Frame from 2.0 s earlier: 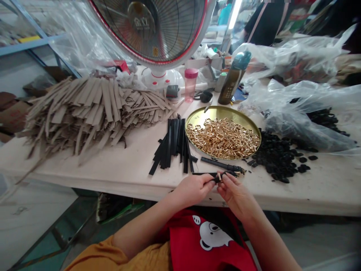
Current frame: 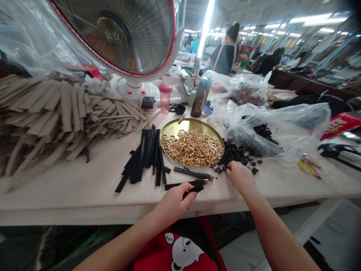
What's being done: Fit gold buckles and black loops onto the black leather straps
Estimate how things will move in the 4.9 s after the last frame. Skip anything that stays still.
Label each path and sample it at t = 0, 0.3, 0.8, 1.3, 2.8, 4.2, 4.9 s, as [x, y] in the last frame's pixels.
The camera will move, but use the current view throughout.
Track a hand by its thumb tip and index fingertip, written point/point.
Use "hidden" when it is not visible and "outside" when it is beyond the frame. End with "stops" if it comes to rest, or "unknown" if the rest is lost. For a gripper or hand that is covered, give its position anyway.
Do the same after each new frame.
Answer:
black leather strap: [193, 190] [191, 191] [185, 191] [188, 189] [192, 212] [191, 209] [191, 220]
gold buckle: hidden hidden hidden hidden [189, 203] [200, 207] hidden
small black loop: hidden [222, 168] [191, 187] [192, 190] [188, 209] [187, 208] [185, 214]
left hand: [194, 194]/[194, 196] [195, 192]/[195, 197] [187, 193]/[188, 192] [189, 195]/[190, 202] [187, 211]/[185, 194] [190, 212]/[185, 212] [186, 213]/[185, 218]
right hand: [229, 169]/[229, 169] [222, 171]/[223, 170] [192, 188]/[189, 187] [195, 188]/[189, 182] [189, 206]/[186, 209] [190, 205]/[192, 205] [188, 212]/[189, 212]

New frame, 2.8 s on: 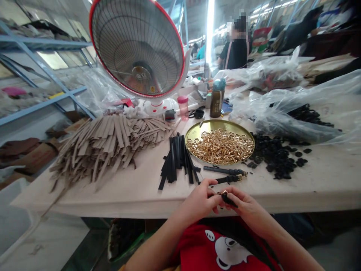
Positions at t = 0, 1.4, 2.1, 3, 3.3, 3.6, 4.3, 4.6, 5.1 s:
black leather strap: [229, 200] [228, 199] [229, 209] [231, 219] [232, 223] [233, 224] [228, 209] [228, 209] [232, 222]
gold buckle: [224, 193] [236, 197] hidden [237, 204] [241, 211] [245, 208] [238, 206] [237, 202] [244, 214]
small black loop: [225, 198] [223, 198] [223, 205] [223, 206] [224, 211] [228, 212] [221, 204] [221, 202] [226, 214]
left hand: [224, 199]/[219, 186] [226, 199]/[222, 201] [223, 203]/[223, 208] [226, 210]/[226, 215] [224, 216]/[221, 224] [223, 218]/[220, 228] [224, 209]/[220, 213] [223, 207]/[222, 214] [226, 214]/[224, 226]
right hand: [225, 194]/[222, 198] [226, 196]/[228, 197] [225, 202]/[226, 203] [226, 203]/[229, 207] [227, 211]/[230, 214] [229, 206]/[232, 211] [226, 205]/[225, 202] [225, 202]/[225, 201] [229, 213]/[228, 213]

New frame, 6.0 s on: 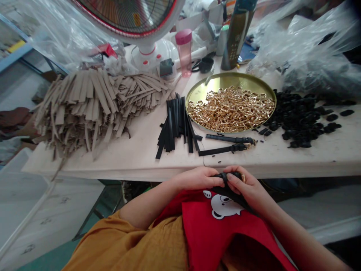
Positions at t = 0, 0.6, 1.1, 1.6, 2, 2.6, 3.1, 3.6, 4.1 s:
black leather strap: [229, 188] [228, 189] [227, 192] [229, 193] [230, 196] [231, 194] [228, 192] [231, 197] [230, 193]
gold buckle: [243, 178] [242, 184] [244, 187] [243, 183] [246, 182] [244, 182] [242, 182] [244, 186] hidden
small black loop: [224, 178] [222, 184] [225, 187] [225, 185] [226, 184] [226, 186] [226, 185] [227, 190] [227, 188]
left hand: [225, 185]/[221, 189] [224, 189]/[223, 195] [226, 186]/[217, 198] [226, 182]/[220, 194] [228, 190]/[227, 192] [230, 189]/[222, 193] [227, 190]/[221, 195] [226, 191]/[226, 203] [229, 193]/[225, 200]
right hand: [227, 174]/[225, 173] [225, 183]/[223, 179] [226, 185]/[218, 178] [227, 183]/[219, 176] [230, 178]/[224, 171] [229, 182]/[225, 178] [230, 176]/[223, 174] [230, 182]/[221, 176] [230, 181]/[223, 175]

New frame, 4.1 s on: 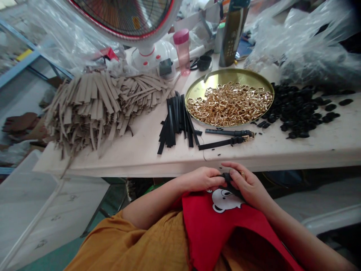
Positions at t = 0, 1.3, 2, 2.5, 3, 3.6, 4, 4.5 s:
black leather strap: [228, 182] [225, 183] [222, 184] [222, 192] [220, 190] [219, 199] stops
small black loop: [226, 178] [223, 181] [220, 184] [220, 191] [220, 190] [217, 199] stops
left hand: [228, 182]/[224, 190] [224, 188]/[218, 191] [217, 189]/[213, 189] [220, 196]/[212, 195] [213, 189]/[214, 184] [214, 198]/[212, 200] [213, 200]/[212, 201] [212, 201]/[209, 200]
right hand: [228, 171]/[222, 167] [225, 183]/[224, 182] [223, 187]/[224, 185] [223, 195]/[222, 193] [224, 188]/[225, 195] [220, 201]/[219, 203] [221, 202]/[221, 204] [221, 202]/[217, 203]

